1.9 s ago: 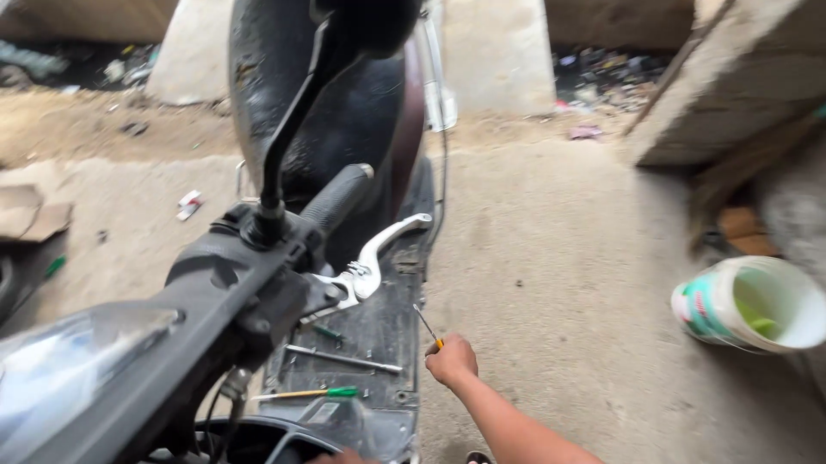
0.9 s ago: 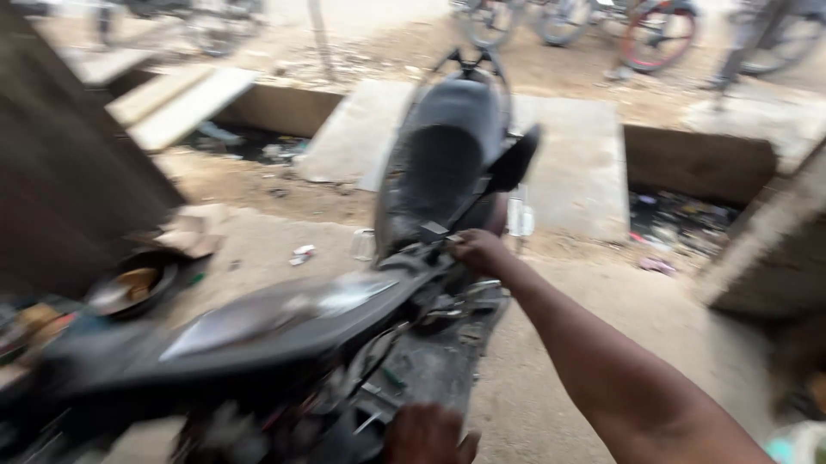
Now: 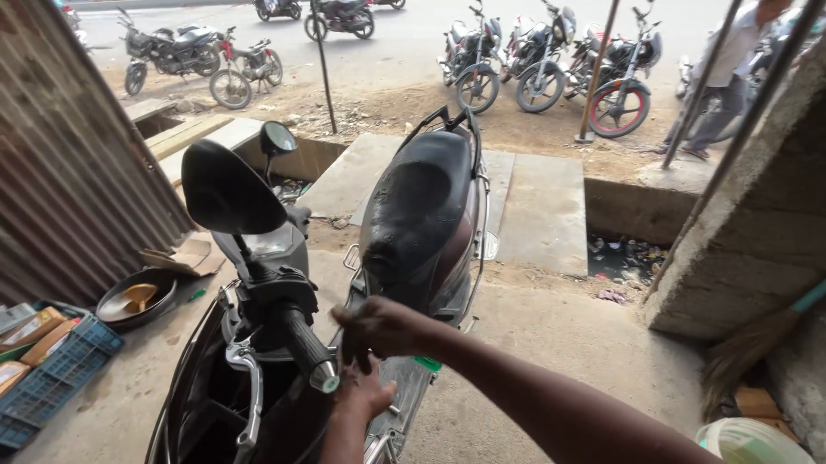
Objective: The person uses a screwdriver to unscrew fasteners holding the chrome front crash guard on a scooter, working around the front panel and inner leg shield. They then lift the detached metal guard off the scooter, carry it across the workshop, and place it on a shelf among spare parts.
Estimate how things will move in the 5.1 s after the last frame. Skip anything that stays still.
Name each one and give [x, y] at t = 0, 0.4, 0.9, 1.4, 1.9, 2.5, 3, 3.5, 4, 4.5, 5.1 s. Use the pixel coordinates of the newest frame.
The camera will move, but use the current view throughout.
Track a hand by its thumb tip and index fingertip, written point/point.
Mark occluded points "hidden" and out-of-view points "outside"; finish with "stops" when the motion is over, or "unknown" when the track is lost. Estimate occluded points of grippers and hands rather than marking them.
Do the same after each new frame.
large screwdriver with green handle and yellow sleeve: [394, 345] [484, 373] [474, 392] [437, 362] [363, 350] [378, 374] [384, 385] [383, 383] [374, 380] [376, 400] [384, 405]
grey scooter handlebar with dashboard: [268, 264] [234, 265] stops
left hand: [392, 389]/[369, 359] [333, 431]/[319, 417] [281, 412]/[254, 453] [221, 441]/outside [255, 453]/outside [267, 431]/[259, 462] [274, 427]/[266, 455] [291, 403]/[282, 418] [292, 400]/[287, 415] stops
right hand: [339, 314]/[360, 361] [465, 364]/[465, 371] [455, 389]/[457, 392] [444, 365]/[436, 372] [370, 340]/[371, 351] [386, 364]/[388, 374] [392, 376]/[395, 385] [391, 374]/[395, 383] [385, 372]/[391, 376] [382, 390]/[394, 397] [390, 396]/[400, 398]

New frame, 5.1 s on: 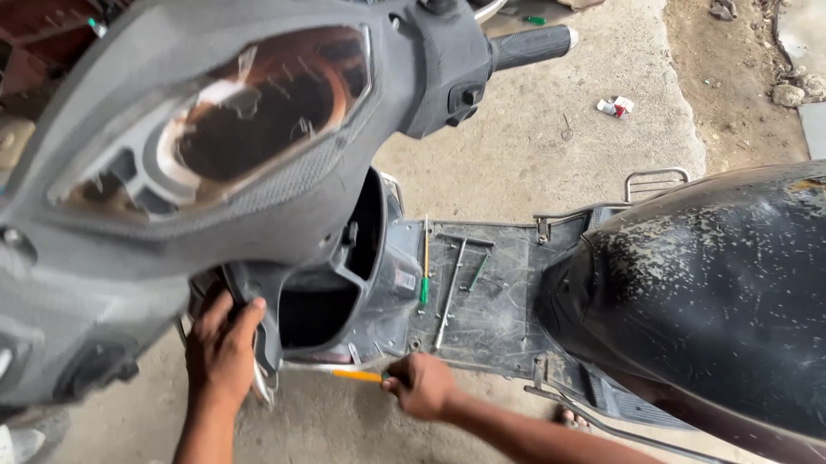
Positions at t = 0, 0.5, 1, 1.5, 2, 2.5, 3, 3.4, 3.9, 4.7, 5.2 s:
large screwdriver with green handle and yellow sleeve: [369, 378] [371, 378] [367, 383] [355, 373] [356, 362] [358, 364] [361, 367] [359, 367] [361, 365] stops
left hand: [258, 299]/[259, 302] [250, 300]/[258, 299] [245, 303]/[249, 296] [307, 376]/[318, 370] [305, 352]/[312, 353] [302, 346]/[308, 348] [296, 349]/[303, 348] [294, 348]/[304, 342] [292, 347]/[303, 336] [281, 347]/[293, 334] [274, 350]/[290, 333]
right hand: [380, 385]/[388, 396] [385, 389]/[386, 377] [375, 393]/[381, 404] [369, 383]/[373, 391] [371, 385]/[384, 364] [372, 386]/[383, 371] [369, 389]/[384, 378] [372, 380]/[383, 380] [384, 382]/[380, 362] [385, 383]/[381, 360] [375, 380]/[374, 369]

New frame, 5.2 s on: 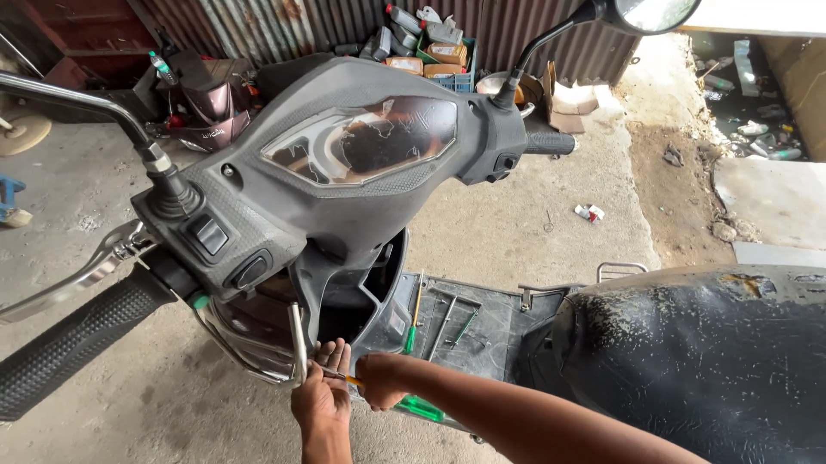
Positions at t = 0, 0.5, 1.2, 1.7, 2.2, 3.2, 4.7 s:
large screwdriver with green handle and yellow sleeve: [374, 389] [371, 386] [372, 380] [373, 381] [370, 381] [464, 415] [498, 427]
left hand: [302, 361]/[319, 348] [318, 358]/[324, 362] [304, 357]/[317, 353] [305, 357]/[315, 356] [303, 356]/[315, 354] [317, 366]/[318, 358] [300, 366]/[316, 367]
right hand: [382, 408]/[380, 399] [376, 394]/[380, 387] [377, 382]/[374, 371] [375, 397]/[363, 364] [372, 397]/[372, 376] [437, 412]/[421, 407] [473, 427]/[477, 427]

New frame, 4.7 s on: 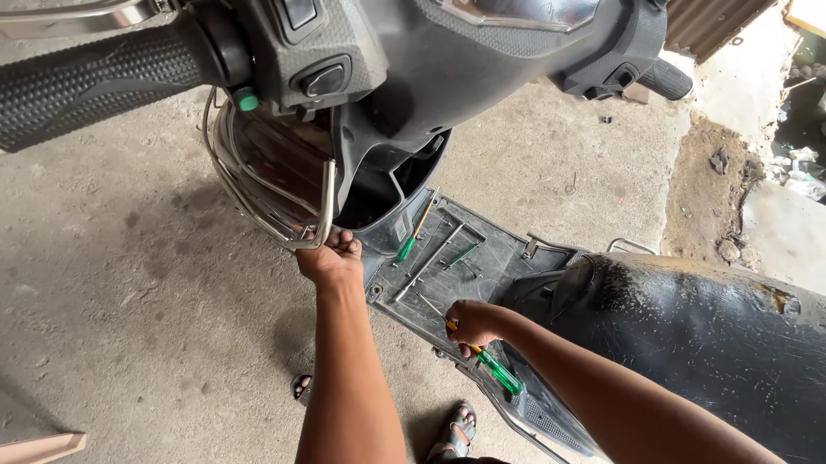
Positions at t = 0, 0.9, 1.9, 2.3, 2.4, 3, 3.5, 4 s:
large screwdriver with green handle and yellow sleeve: [472, 347] [475, 348] [481, 352] [490, 350] [500, 347] [507, 332] [411, 295] [386, 278]
left hand: [305, 228]/[322, 233] [318, 224]/[331, 229] [323, 240]/[326, 245] [396, 357]/[409, 370] [407, 346]/[423, 360] [455, 292]/[449, 292] [350, 280]/[352, 281] [345, 254]/[282, 251]
right hand: [449, 339]/[452, 341] [453, 343]/[459, 345] [463, 352]/[467, 355] [471, 341]/[474, 346] [480, 343]/[484, 347] [487, 321]/[493, 328] [407, 299]/[402, 295] [382, 281]/[376, 270]

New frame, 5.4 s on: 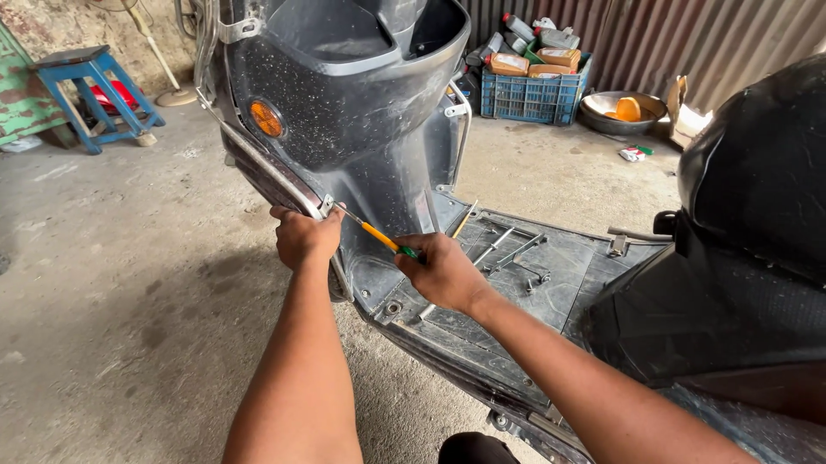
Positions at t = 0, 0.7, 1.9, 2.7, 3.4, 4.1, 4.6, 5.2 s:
large screwdriver with green handle and yellow sleeve: [390, 244] [403, 199] [418, 191] [419, 191] stops
small silver screw: [341, 205] [341, 205] [350, 193] stops
left hand: [339, 210]/[286, 219] [338, 208]/[286, 216] [353, 206]/[316, 210] [352, 205]/[329, 212] [352, 204]/[332, 212] [353, 205]/[334, 216] [352, 206]/[332, 213] [359, 224]/[354, 228]
right hand: [398, 260]/[392, 244] [415, 197]/[416, 211] [444, 201]/[435, 184] [434, 203]/[436, 207] [436, 200]/[432, 195] [438, 204]/[438, 196] [442, 192]/[436, 189] [436, 203]/[433, 203]

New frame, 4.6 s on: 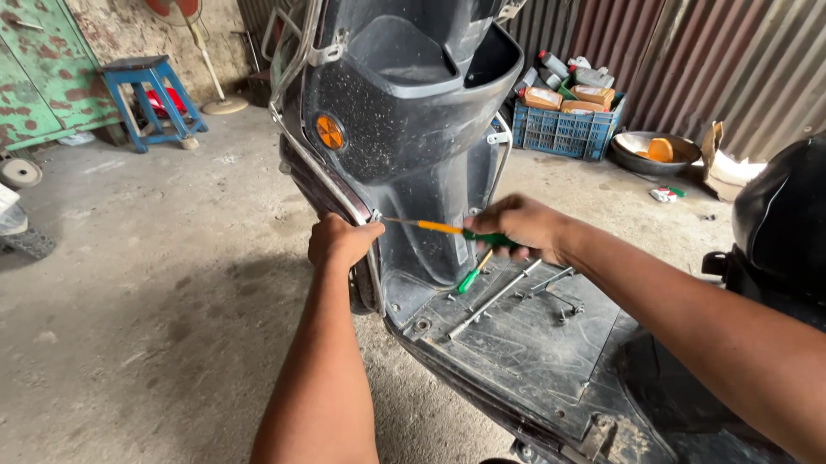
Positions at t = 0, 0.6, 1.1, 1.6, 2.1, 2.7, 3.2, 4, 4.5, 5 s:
large screwdriver with green handle and yellow sleeve: [452, 229] [449, 228] [445, 247] [485, 214] [466, 223] [474, 255] [437, 318] [430, 253] [426, 229] [411, 203]
small silver screw: [378, 218] [378, 221] [390, 219] [399, 218] [407, 217] hidden hidden hidden hidden hidden
left hand: [377, 232]/[356, 238] [382, 250]/[377, 254] [375, 217]/[382, 214] [372, 215]/[385, 213] [415, 221]/[428, 226] [447, 282]/[440, 300] [378, 286]/[367, 298] [375, 223]/[363, 230] [369, 224]/[361, 234] [375, 223]/[368, 234]
right hand: [469, 226]/[463, 222] [463, 236]/[459, 236] [462, 268]/[458, 261] [501, 232]/[498, 223] [476, 232]/[477, 230] [482, 269]/[477, 264] [442, 328]/[441, 323] [438, 274]/[433, 271] [434, 252]/[428, 248] [416, 224]/[417, 225]

